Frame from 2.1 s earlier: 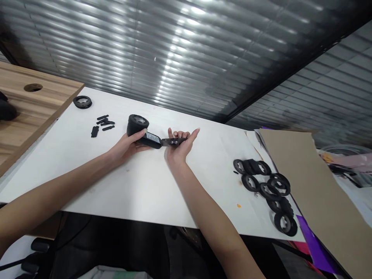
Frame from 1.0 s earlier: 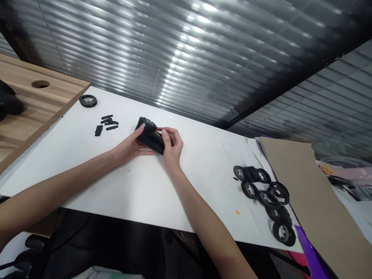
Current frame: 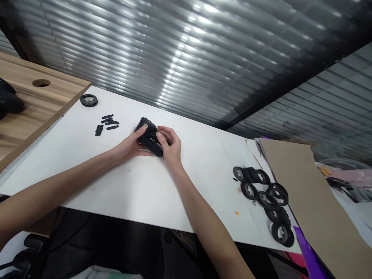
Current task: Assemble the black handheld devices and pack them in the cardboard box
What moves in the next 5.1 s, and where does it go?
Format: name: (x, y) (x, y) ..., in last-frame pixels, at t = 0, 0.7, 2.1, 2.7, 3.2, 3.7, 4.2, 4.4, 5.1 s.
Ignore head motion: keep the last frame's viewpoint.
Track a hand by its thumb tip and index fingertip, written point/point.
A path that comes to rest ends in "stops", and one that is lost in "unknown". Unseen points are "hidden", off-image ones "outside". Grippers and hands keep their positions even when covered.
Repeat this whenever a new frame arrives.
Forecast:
black plastic cover panel: (157, 139) (157, 140) (156, 139) (153, 141) (149, 143) stops
left hand: (148, 123)/(155, 130) (149, 124)/(155, 128) (143, 117)/(152, 126) (149, 132)/(139, 124) (147, 134)/(147, 126) (157, 144)/(149, 125) (157, 141)/(150, 125) (157, 140)/(153, 128) (155, 139)/(153, 129)
right hand: (157, 132)/(157, 128) (155, 134)/(157, 129) (162, 139)/(163, 126) (149, 148)/(154, 132) (136, 154)/(153, 126) (136, 156)/(158, 121) (135, 158)/(154, 121) (138, 162)/(157, 122) (143, 158)/(150, 122)

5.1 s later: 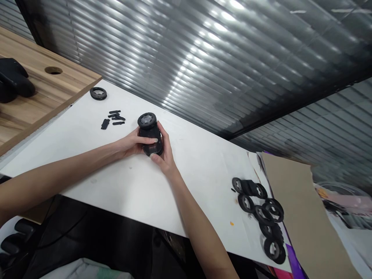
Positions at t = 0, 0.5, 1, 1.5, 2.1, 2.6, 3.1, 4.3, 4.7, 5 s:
black handheld fan body: (149, 133) (149, 133) (148, 129) (140, 122) (141, 122) (141, 122) (142, 123) (144, 124) (143, 124) (147, 124)
black plastic cover panel: (153, 143) (152, 143) (152, 139) (147, 131) (147, 131) (147, 131) (148, 132) (150, 133) (149, 133) (153, 135)
left hand: (160, 139)/(158, 129) (159, 138)/(159, 131) (159, 136)/(152, 123) (155, 131)/(136, 115) (156, 131)/(137, 116) (155, 131)/(137, 116) (156, 133)/(138, 115) (157, 136)/(139, 115) (156, 135)/(139, 115) (152, 122)/(144, 111)
right hand: (146, 157)/(156, 122) (147, 156)/(155, 122) (150, 150)/(152, 124) (154, 142)/(149, 129) (154, 142)/(149, 130) (154, 141)/(148, 130) (153, 141)/(149, 130) (154, 142)/(149, 130) (152, 141)/(149, 129) (152, 138)/(152, 127)

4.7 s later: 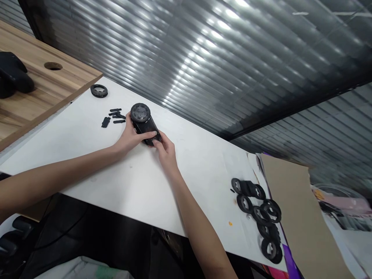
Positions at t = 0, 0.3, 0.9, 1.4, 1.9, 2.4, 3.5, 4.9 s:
black handheld fan body: (144, 122) (148, 123) (147, 122) (152, 125) (154, 127) (151, 126) (150, 126) (153, 132)
black plastic cover panel: (149, 132) (154, 135) (170, 136) (157, 137) (159, 140) (156, 137) (155, 137) (154, 144)
left hand: (157, 134)/(140, 114) (153, 121)/(145, 110) (148, 120)/(139, 107) (153, 123)/(144, 108) (161, 137)/(149, 111) (156, 129)/(145, 111) (153, 122)/(144, 110) (163, 137)/(156, 124)
right hand: (153, 140)/(150, 128) (153, 137)/(153, 126) (164, 130)/(170, 121) (156, 134)/(159, 123) (155, 135)/(163, 125) (161, 132)/(158, 124) (161, 133)/(156, 125) (152, 144)/(155, 124)

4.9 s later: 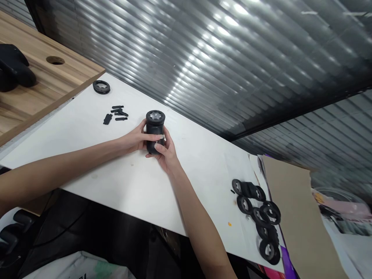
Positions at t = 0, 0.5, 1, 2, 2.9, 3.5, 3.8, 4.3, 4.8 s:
black handheld fan body: (155, 130) (155, 131) (155, 130) (145, 129) (145, 128) (143, 127) (142, 127) stops
black plastic cover panel: (155, 143) (155, 143) (155, 142) (154, 135) (155, 134) (157, 135) (155, 137) (157, 140) (158, 141)
left hand: (165, 136)/(158, 122) (163, 136)/(158, 124) (164, 134)/(159, 124) (139, 105)/(156, 125) (142, 108)/(156, 121) (134, 107)/(154, 122) (132, 108)/(152, 123) (135, 109)/(150, 124) (135, 110)/(153, 123)
right hand: (154, 142)/(157, 122) (152, 141)/(158, 124) (154, 139)/(158, 122) (132, 151)/(154, 119) (139, 144)/(150, 121) (143, 142)/(152, 124) (143, 143)/(151, 127) (155, 139)/(147, 132) (166, 131)/(156, 137)

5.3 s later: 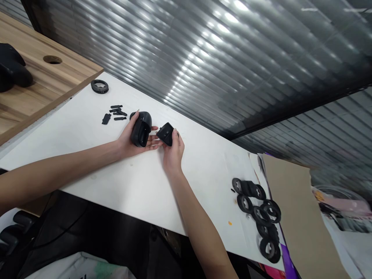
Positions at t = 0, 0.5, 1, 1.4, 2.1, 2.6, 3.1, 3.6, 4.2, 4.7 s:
black plastic cover panel: (166, 134) (166, 133) (166, 133) (166, 133) (165, 139) stops
right hand: (173, 127)/(164, 133) (168, 131)/(163, 132) (165, 136)/(165, 133) (167, 134)/(164, 132) (167, 132)/(163, 135) (159, 136)/(161, 140) (157, 137)/(160, 136) (153, 139)/(158, 134) stops

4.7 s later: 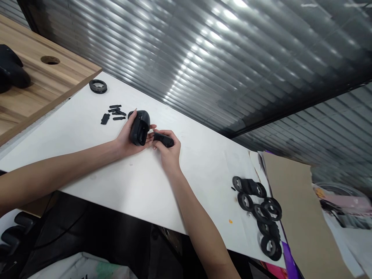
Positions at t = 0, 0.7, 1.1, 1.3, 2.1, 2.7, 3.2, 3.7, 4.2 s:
black plastic cover panel: (163, 139) (163, 139) (163, 140) (160, 141) (153, 135) stops
left hand: (134, 109)/(153, 121) (135, 109)/(153, 121) (134, 109)/(153, 122) (131, 109)/(153, 121) (133, 111)/(159, 123) (136, 112)/(161, 124) stops
right hand: (154, 141)/(157, 135) (154, 140)/(157, 135) (154, 138)/(155, 134) (152, 136)/(152, 133) (153, 143)/(152, 128) (151, 142)/(152, 128) (149, 143)/(152, 129) stops

